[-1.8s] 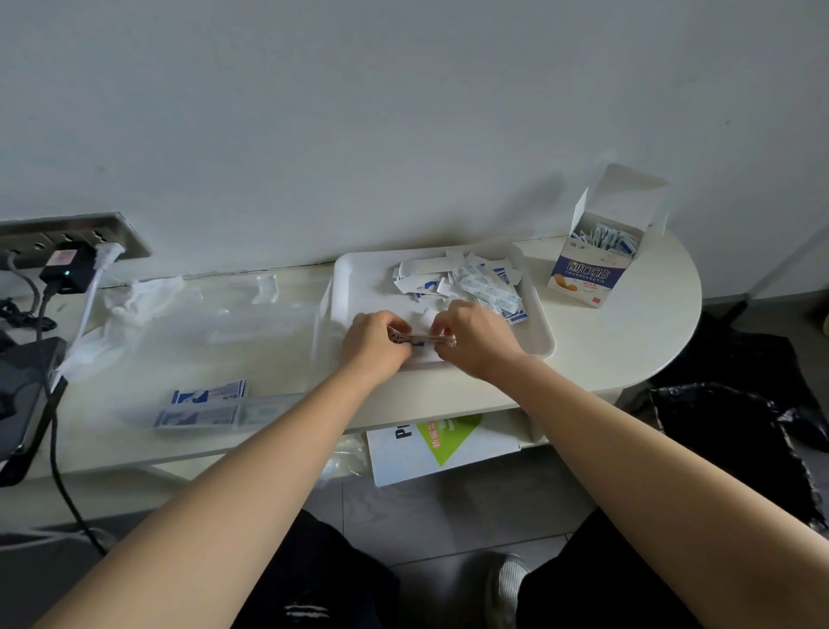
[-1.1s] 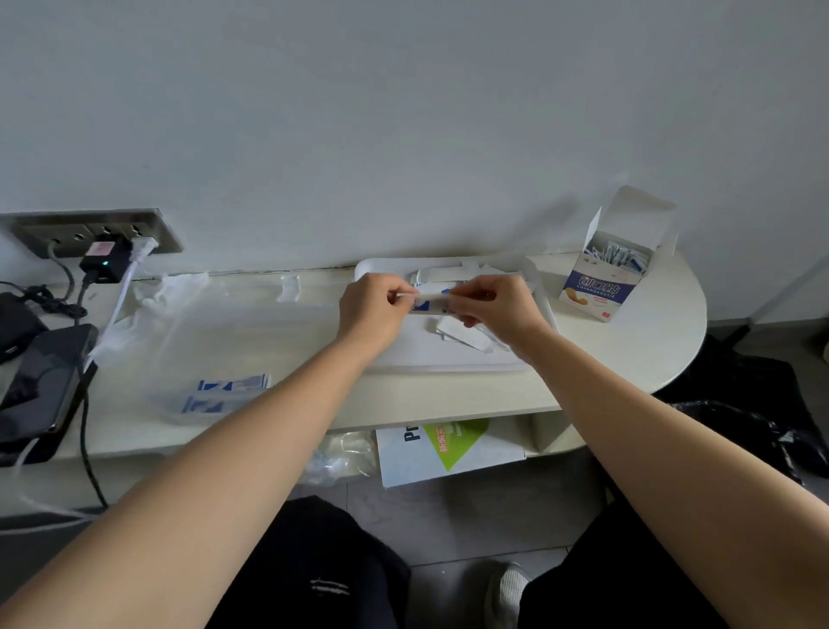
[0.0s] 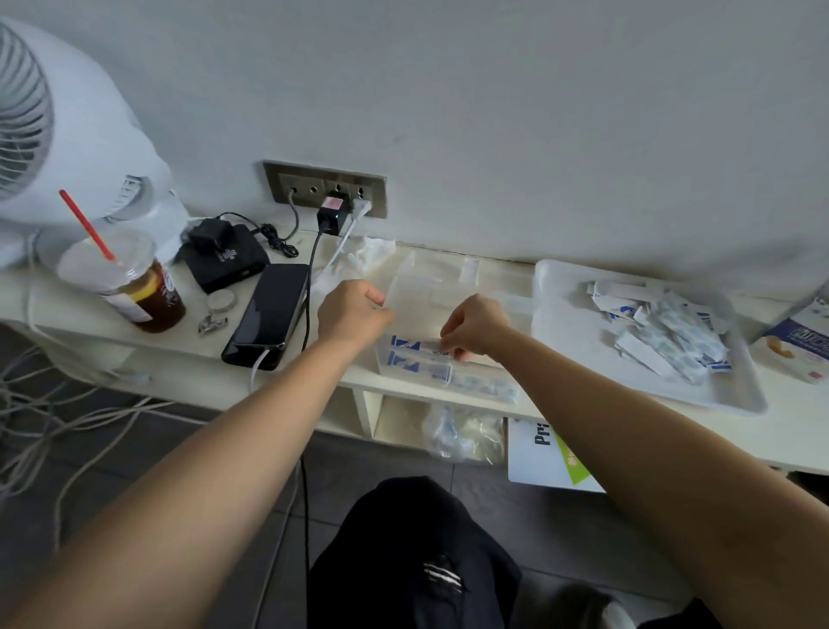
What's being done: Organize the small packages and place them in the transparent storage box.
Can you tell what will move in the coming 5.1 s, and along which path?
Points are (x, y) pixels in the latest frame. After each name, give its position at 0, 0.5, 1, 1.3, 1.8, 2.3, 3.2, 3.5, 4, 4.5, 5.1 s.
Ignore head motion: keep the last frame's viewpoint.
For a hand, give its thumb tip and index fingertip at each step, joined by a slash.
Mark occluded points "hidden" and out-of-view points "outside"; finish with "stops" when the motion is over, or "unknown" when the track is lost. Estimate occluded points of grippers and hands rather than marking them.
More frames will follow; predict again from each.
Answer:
stack of pale translucent packets: hidden hidden hidden (663, 344) (667, 348) (666, 340) (670, 337) (671, 329) (647, 342) (635, 363) (615, 294)
left hand: (387, 313)/(383, 298) (389, 312)/(382, 299) (573, 286)/(581, 282) (629, 340)/(641, 328) (630, 353)/(630, 330) (625, 350)/(629, 337) (631, 341)/(635, 336) (636, 328)/(637, 327) (630, 351)/(626, 344) (607, 364)/(610, 354) (589, 286)/(588, 287)
right hand: (441, 347)/(446, 341) (452, 339)/(454, 340) (621, 292)/(601, 294) (693, 333)/(692, 321) (671, 353)/(680, 328) (662, 348)/(675, 342) (685, 340)/(689, 340) (680, 344)/(690, 342) (641, 361)/(645, 344) (640, 377)/(639, 367) (621, 292)/(619, 286)

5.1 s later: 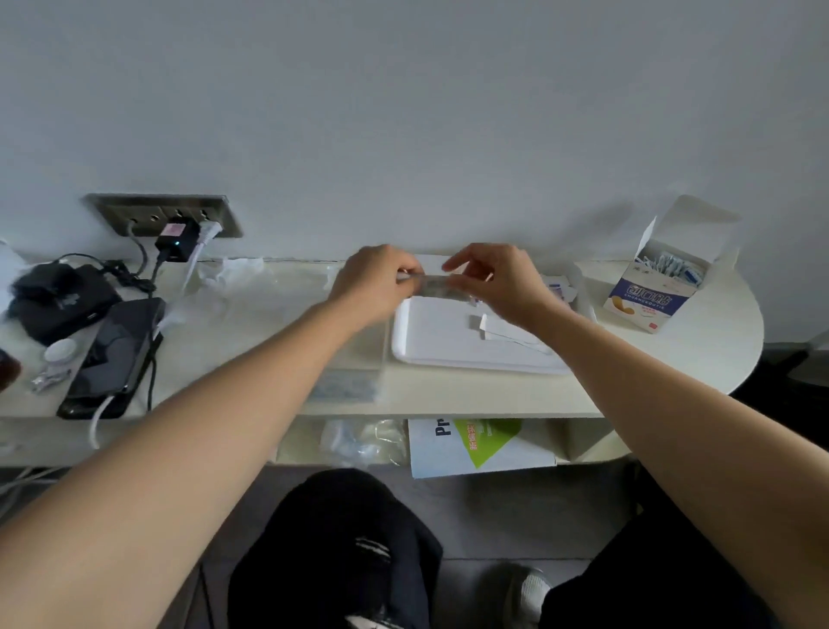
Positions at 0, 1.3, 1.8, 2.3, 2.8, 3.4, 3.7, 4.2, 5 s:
stack of pale translucent packets: (434, 284) (321, 375) (341, 391) hidden hidden hidden hidden hidden hidden
stack of pale translucent packets: hidden hidden hidden (524, 296) (528, 296) (527, 308) (522, 287) (467, 307) (466, 317)
left hand: (419, 279)/(422, 280) (304, 369)/(293, 363) (358, 285)/(369, 279) (491, 320)/(500, 312) (491, 319)/(502, 313) (502, 318)/(508, 317) (504, 310)/(511, 312) (464, 300)/(477, 285) (465, 324)/(480, 300)
right hand: (450, 280)/(448, 274) (348, 364)/(349, 365) (434, 271)/(425, 275) (527, 306)/(543, 304) (536, 307)/(543, 295) (539, 312)/(543, 305) (524, 303)/(532, 298) (510, 297)/(509, 313) (514, 289)/(531, 280)

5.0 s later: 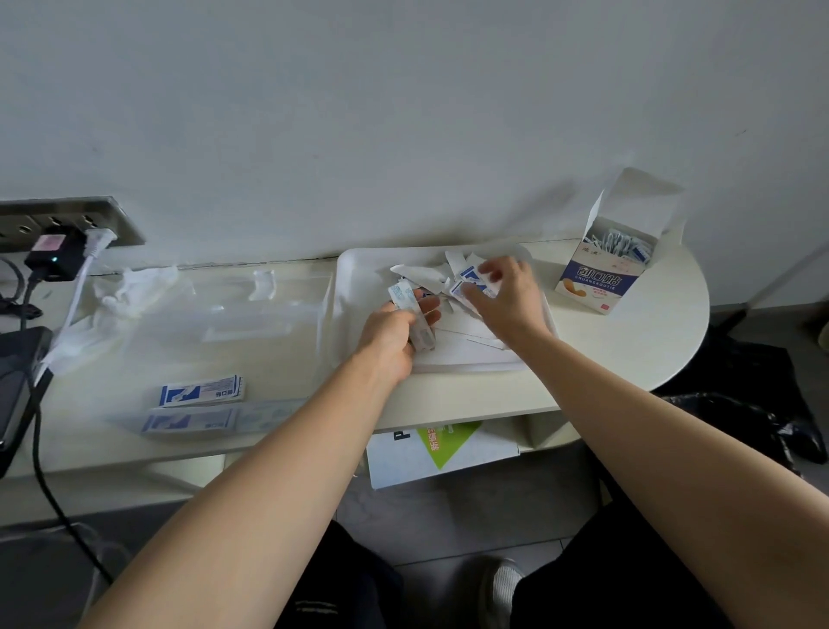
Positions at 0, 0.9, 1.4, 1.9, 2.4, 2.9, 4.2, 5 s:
stack of pale translucent packets: (412, 316) (430, 306) (434, 347) (426, 306) (242, 356) (262, 399) hidden hidden
left hand: (412, 323)/(426, 296) (401, 306)/(412, 284) (403, 346)/(414, 332) (399, 300)/(407, 308) (196, 347)/(218, 339) (210, 399)/(221, 400) (411, 304)/(425, 309) (429, 308)/(438, 298)
right hand: (461, 282)/(479, 270) (435, 310)/(441, 312) (456, 354)/(457, 344) (446, 306)/(447, 300) (257, 344)/(248, 339) (289, 390)/(283, 373) (472, 296)/(495, 285) (491, 289)/(489, 284)

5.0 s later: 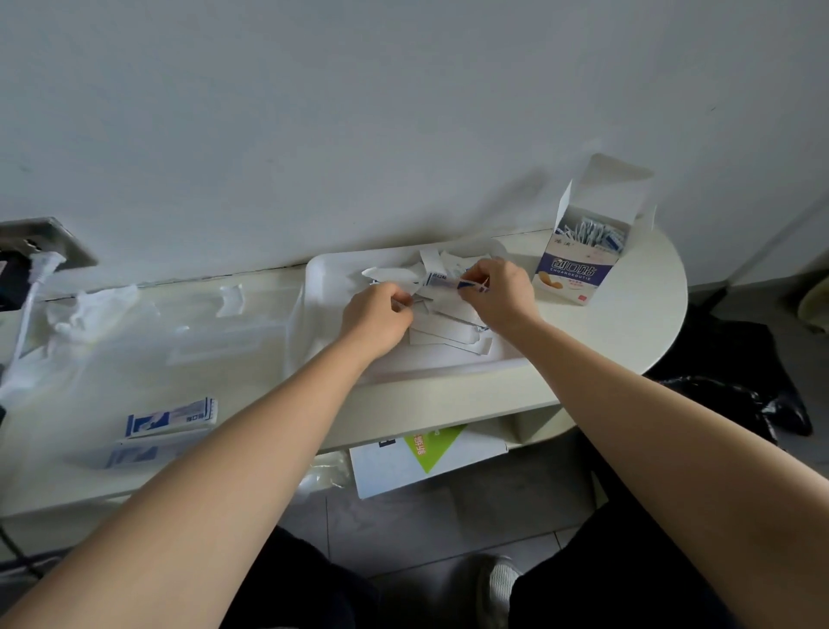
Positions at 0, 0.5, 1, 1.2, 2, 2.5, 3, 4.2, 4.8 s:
stack of blue-and-white bandage packets: (449, 281) (419, 341) (417, 345) (420, 339) (420, 343) (422, 339) (416, 345) (410, 343) (409, 347)
left hand: (402, 312)/(411, 301) (409, 335)/(410, 337) (412, 338)/(410, 339) (405, 337)/(406, 331) (402, 337)/(404, 333) (404, 331)/(406, 328) (404, 351)/(401, 311) (387, 349)/(392, 336) (385, 351)/(395, 338)
right hand: (465, 288)/(463, 283) (460, 300)/(462, 290) (459, 280)/(476, 307) (424, 305)/(435, 311) (468, 314)/(488, 285) (476, 301)/(474, 297) (431, 339)/(424, 334) (416, 344)/(420, 332) (433, 338)/(423, 337)

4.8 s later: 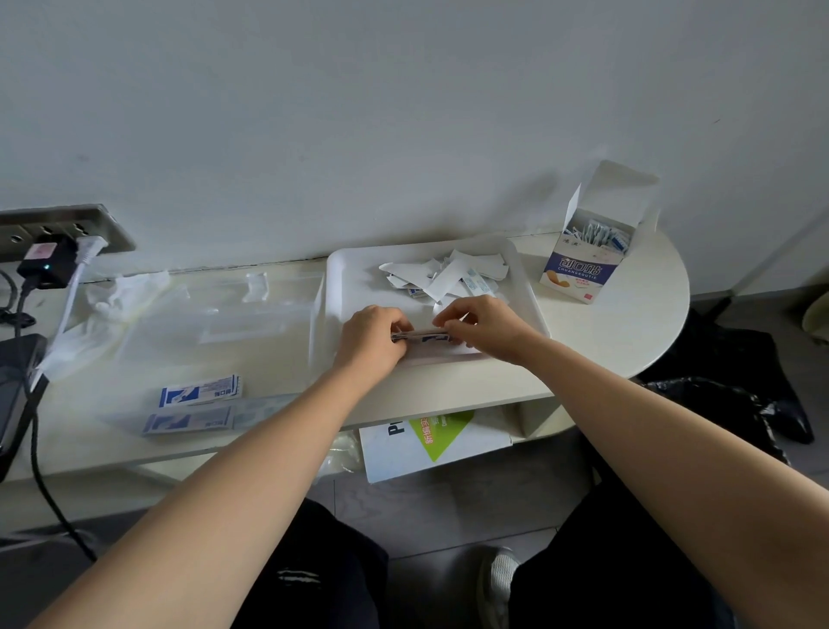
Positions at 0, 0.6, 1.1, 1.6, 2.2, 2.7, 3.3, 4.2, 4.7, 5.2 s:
stack of blue-and-white bandage packets: (422, 336) (413, 304) (412, 305) (416, 298) (425, 305) (428, 311) (431, 327) (435, 328) (351, 277) (196, 339)
left hand: (400, 338)/(410, 327) (422, 294)/(432, 303) (416, 315)/(427, 306) (414, 303)/(418, 296) (424, 299)/(445, 303) (421, 295)/(433, 300) (409, 338)/(409, 318) (417, 320)/(424, 323) (323, 267)/(329, 264) (163, 338)/(161, 327)
right hand: (446, 328)/(436, 327) (437, 310)/(435, 310) (426, 318)/(430, 305) (459, 287)/(460, 289) (447, 296)/(439, 295) (426, 324)/(427, 311) (449, 329)/(443, 319) (454, 327)/(450, 328) (380, 285)/(376, 275) (232, 335)/(223, 326)

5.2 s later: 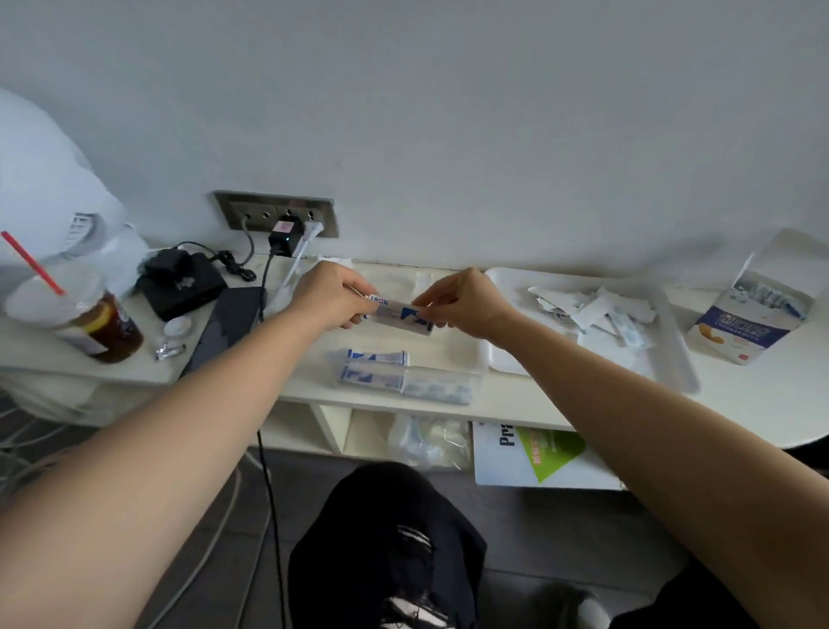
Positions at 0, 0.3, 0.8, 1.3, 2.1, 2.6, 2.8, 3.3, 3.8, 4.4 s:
stack of blue-and-white bandage packets: (399, 314) (384, 348) (377, 356) stops
stack of pale translucent packets: (628, 329) (628, 329) (628, 329) (628, 329) (625, 324) (618, 321) (592, 334) (590, 333) (579, 325) (572, 342)
left hand: (377, 307)/(375, 299) (343, 318)/(335, 302) (344, 325)/(340, 314) (341, 315)/(343, 311) (570, 338)/(577, 331) (563, 335)/(567, 321) (574, 332)/(571, 315) (591, 326)/(597, 325) (582, 327)/(583, 326) (562, 341)/(570, 328)
right hand: (425, 316)/(418, 308) (406, 345)/(401, 339) (401, 351)/(410, 348) (406, 344)/(408, 338) (595, 370)/(606, 340) (623, 345)/(619, 347) (618, 337)/(604, 338) (591, 332)/(589, 334) (590, 325)/(587, 332) (581, 348)/(585, 346)

